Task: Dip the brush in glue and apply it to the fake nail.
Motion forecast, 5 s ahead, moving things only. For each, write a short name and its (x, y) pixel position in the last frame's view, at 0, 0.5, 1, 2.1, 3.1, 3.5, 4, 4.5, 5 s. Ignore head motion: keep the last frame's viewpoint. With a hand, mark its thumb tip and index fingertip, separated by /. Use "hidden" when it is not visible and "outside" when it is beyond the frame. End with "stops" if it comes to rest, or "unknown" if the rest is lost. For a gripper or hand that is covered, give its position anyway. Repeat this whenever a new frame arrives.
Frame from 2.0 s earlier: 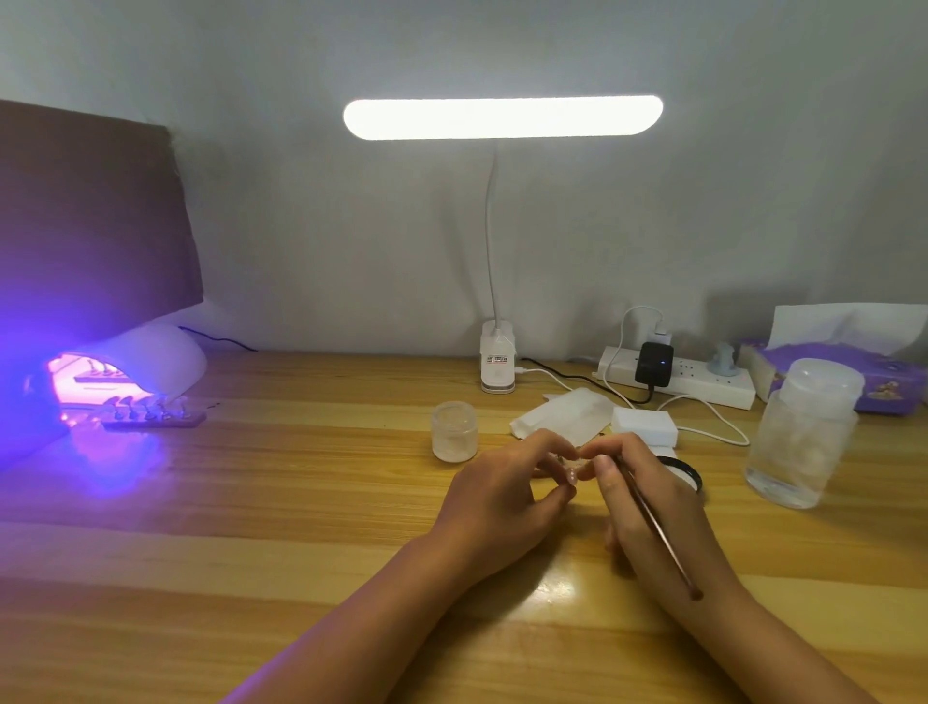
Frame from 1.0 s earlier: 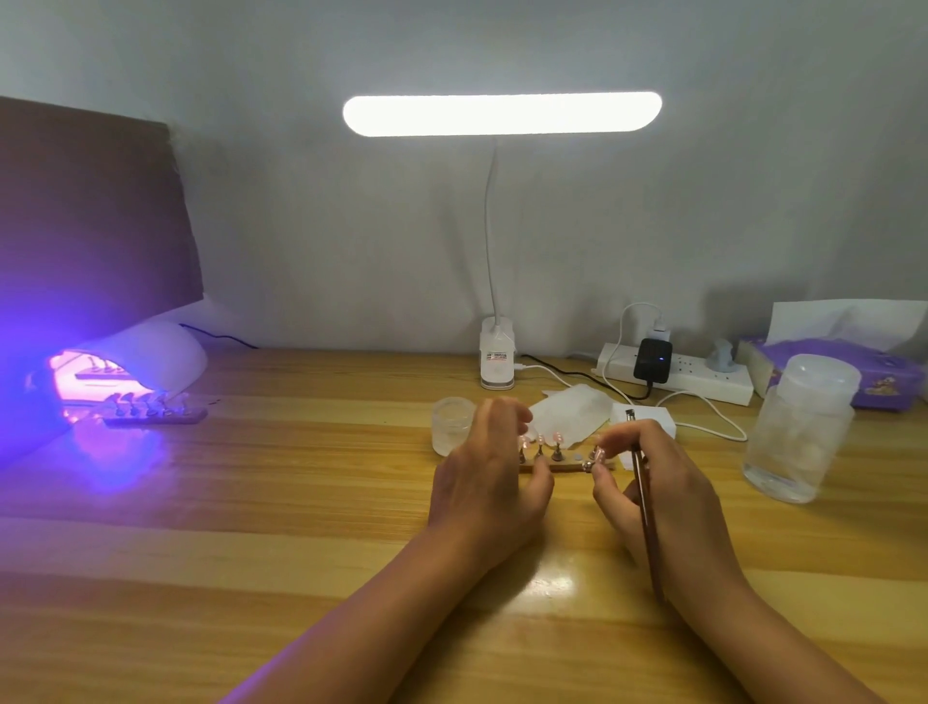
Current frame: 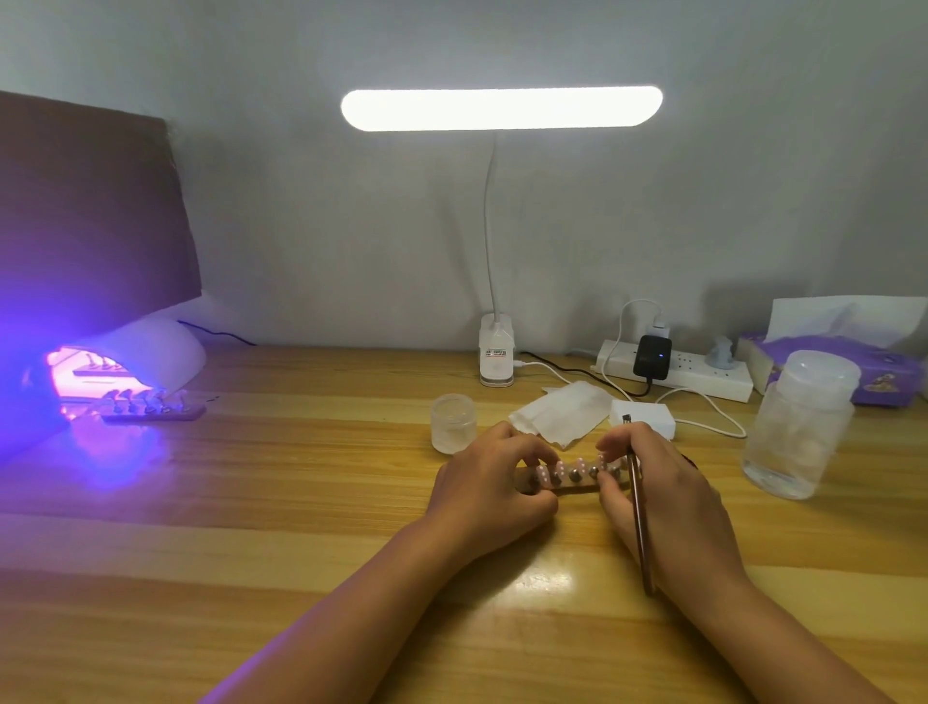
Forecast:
brown nail brush: (639, 508) (653, 495) (650, 495) (633, 507) (637, 524) (647, 528) (688, 489) (696, 486) (679, 494)
wooden stand with fake nails: (571, 482) (570, 480) (570, 480) (551, 463) (558, 455) stops
fake nail on metal peg: (596, 469) (592, 465) (593, 466) (572, 444) stops
fake nail on metal peg: (615, 467) (612, 466) (613, 466) (599, 472) (576, 481) stops
left hand: (557, 488)/(564, 452) (558, 484)/(561, 448) (555, 483)/(558, 450) (537, 455)/(533, 415) (589, 505)/(573, 480) (573, 493)/(575, 482) stops
right hand: (592, 478)/(598, 449) (613, 469)/(622, 435) (610, 471)/(618, 442) (582, 477)/(590, 455) (573, 480)/(589, 473) (575, 465)/(586, 475) (605, 438)/(605, 447) (604, 450)/(616, 471) (590, 471)/(602, 479)

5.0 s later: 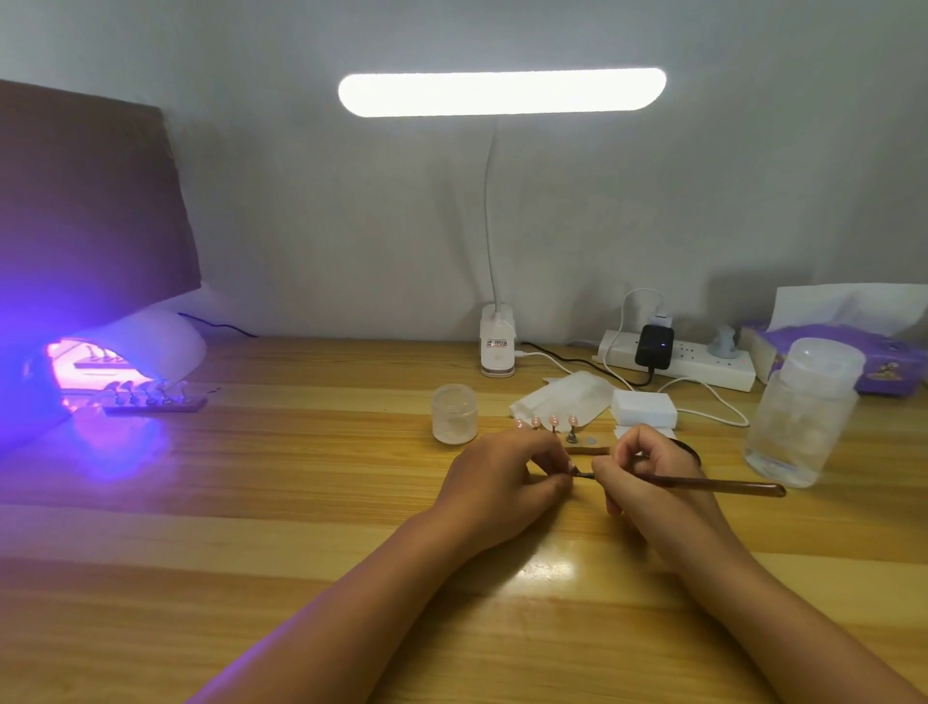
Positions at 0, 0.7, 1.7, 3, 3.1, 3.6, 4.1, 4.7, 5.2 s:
right hand: (591, 460)/(604, 468) (593, 467)/(609, 471) (583, 454)/(599, 456) (594, 451)/(602, 461) stops

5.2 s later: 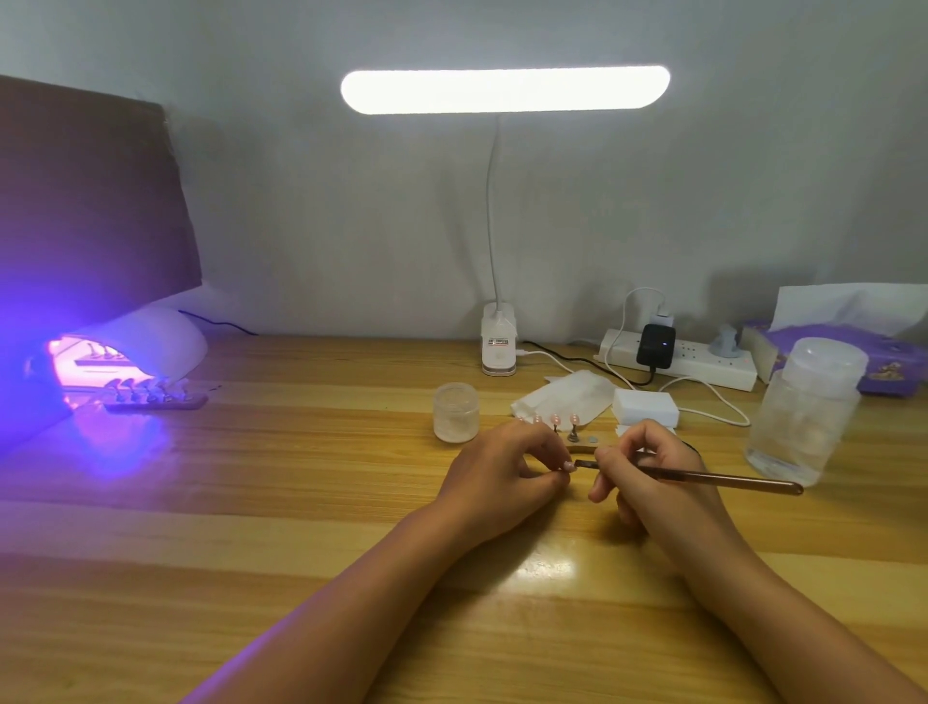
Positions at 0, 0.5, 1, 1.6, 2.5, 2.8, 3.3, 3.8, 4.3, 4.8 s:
brown nail brush: (687, 476) (679, 475) (677, 477) (682, 478) (636, 517) (667, 480) (637, 451) (668, 481) (647, 496) (672, 498)
fake nail on metal peg: (568, 466) (569, 470) (568, 471) (570, 470) (573, 460) (605, 430) (594, 429) (592, 431) hidden hidden
small frosted glue jar: (455, 412) (455, 412) (455, 412) (455, 412) (455, 412) (455, 412) (455, 412) (457, 404) (553, 452) (573, 477)
black jar lid: (687, 451) (687, 451) (687, 451) (687, 451) (687, 451) (681, 452) (672, 453) (664, 453) (614, 456) (601, 454)
left hand: (566, 478)/(571, 468) (569, 480)/(577, 473) (568, 480)/(574, 473) (573, 481)/(577, 472) (575, 473)/(578, 454) (579, 467)/(566, 417) (477, 419)/(410, 376) (484, 411)/(432, 384) (577, 484)/(553, 410) (621, 510)/(586, 409)
right hand: (595, 443)/(606, 458) (595, 459)/(605, 466) (594, 461)/(601, 468) (593, 457)/(604, 464) (564, 472)/(584, 446) (596, 438)/(615, 411) (590, 427)/(600, 402) (636, 450)/(675, 408) (575, 487)/(608, 420) (592, 451)/(586, 425)

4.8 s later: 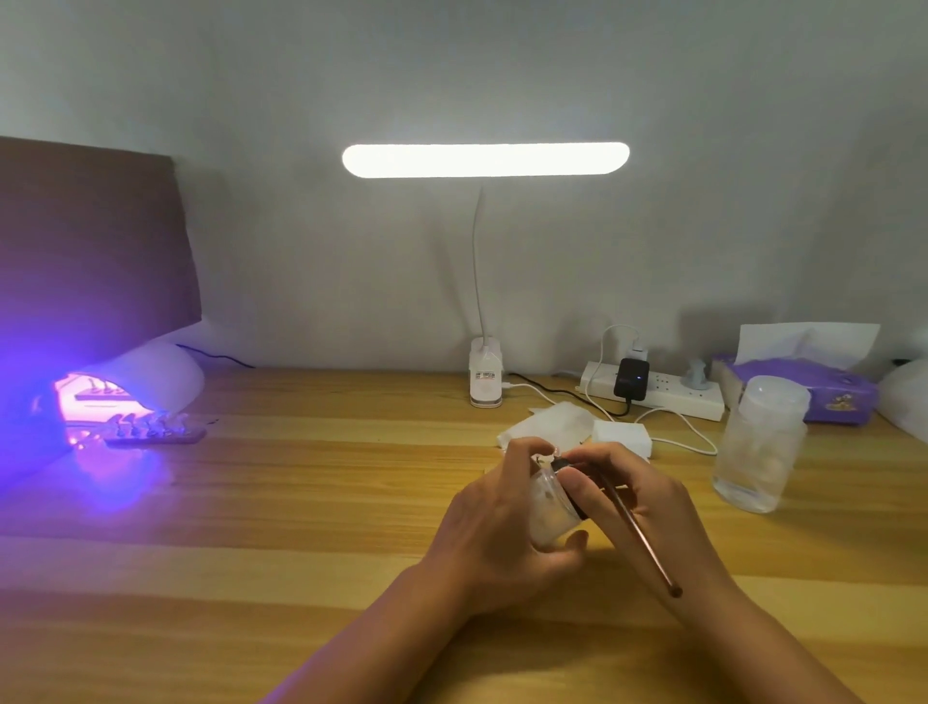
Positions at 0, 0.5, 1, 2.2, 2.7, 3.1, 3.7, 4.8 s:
brown nail brush: (635, 525) (635, 535) (655, 524) (653, 514) (639, 492) (646, 494) (649, 509) (603, 485)
small frosted glue jar: (551, 507) (552, 511) (554, 507) (563, 516) (571, 524) (570, 527) (570, 529) (457, 442)
black jar lid: (571, 486) (566, 485) (570, 493) (585, 502) (595, 520) (593, 523) (591, 521) (455, 418)
left hand: (593, 536)/(562, 443) (590, 539)/(557, 447) (590, 533)/(552, 445) (594, 531)/(559, 441) (590, 545)/(568, 460) (591, 554)/(569, 458) (594, 556)/(571, 464) (479, 441)/(445, 405)
right hand: (565, 483)/(561, 459) (559, 491)/(559, 467) (568, 488)/(560, 470) (583, 482)/(570, 483) (582, 468)/(575, 515) (576, 478)/(587, 518) (586, 481)/(578, 512) (644, 447)/(626, 443)

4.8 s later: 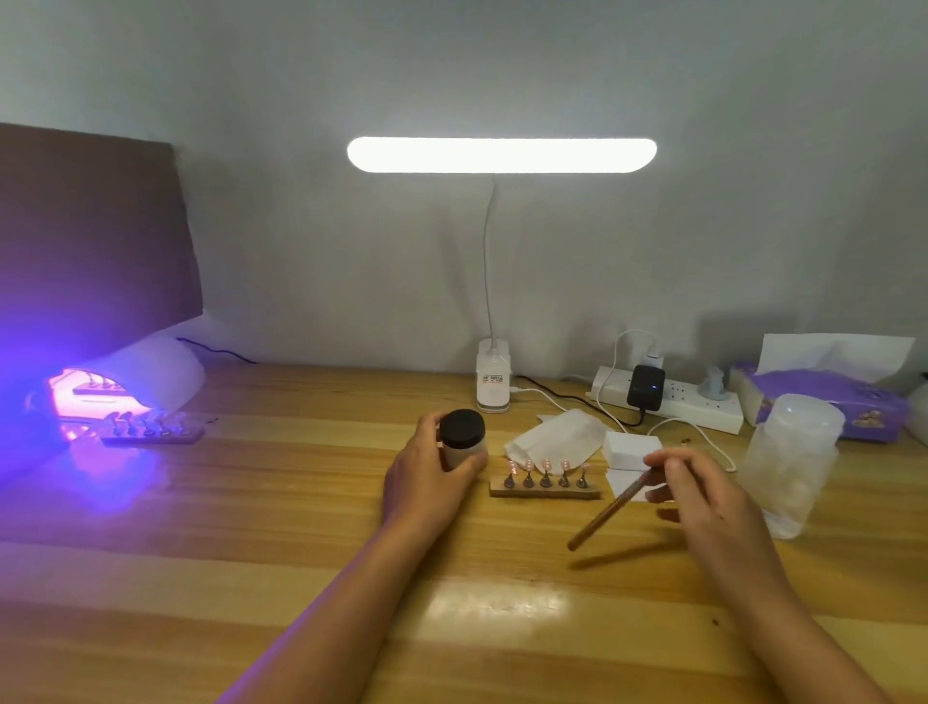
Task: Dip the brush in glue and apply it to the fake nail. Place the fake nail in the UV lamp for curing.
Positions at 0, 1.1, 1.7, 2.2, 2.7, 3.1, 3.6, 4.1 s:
wooden stand with fake nails: (545, 491) (547, 500) outside outside outside outside outside outside
fake nail on metal peg: (583, 476) (593, 493) hidden hidden hidden hidden hidden hidden
left hand: (486, 452)/(451, 412) (519, 489)/(523, 471) (669, 559)/(655, 546) outside outside/(921, 561) outside/(914, 555) outside outside
right hand: (661, 467)/(642, 462) (583, 497)/(578, 475) outside outside outside outside outside outside

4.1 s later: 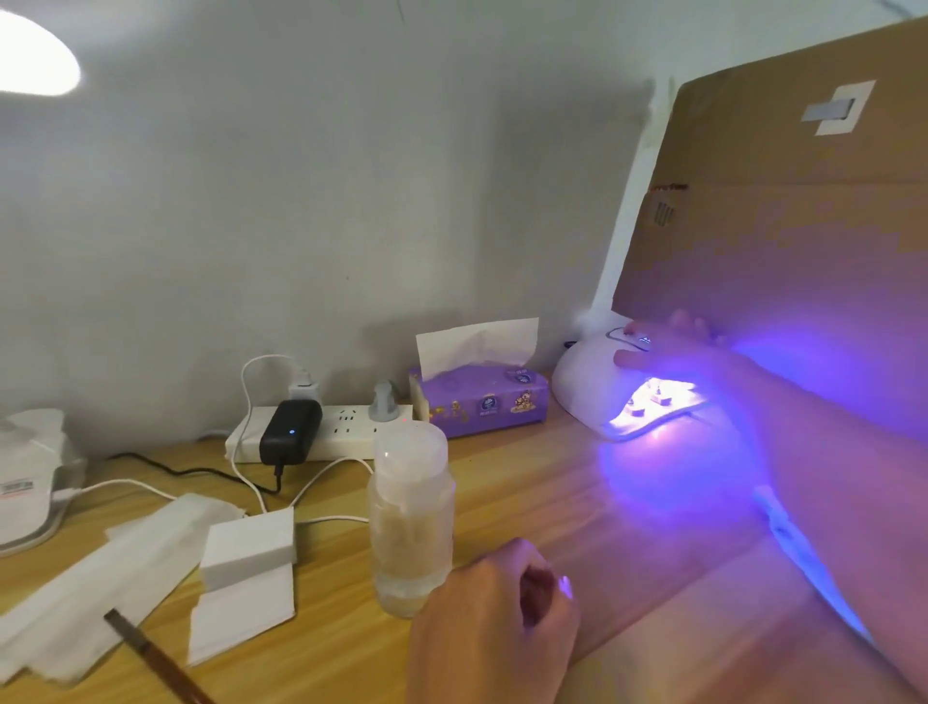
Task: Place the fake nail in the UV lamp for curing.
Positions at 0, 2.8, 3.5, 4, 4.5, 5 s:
brown nail brush: (162, 663) (162, 663) hidden hidden (146, 603) outside
left hand: (578, 573)/(553, 563) (495, 558)/(477, 631) unknown
right hand: (619, 354)/(629, 335) (564, 563)/(539, 590) unknown

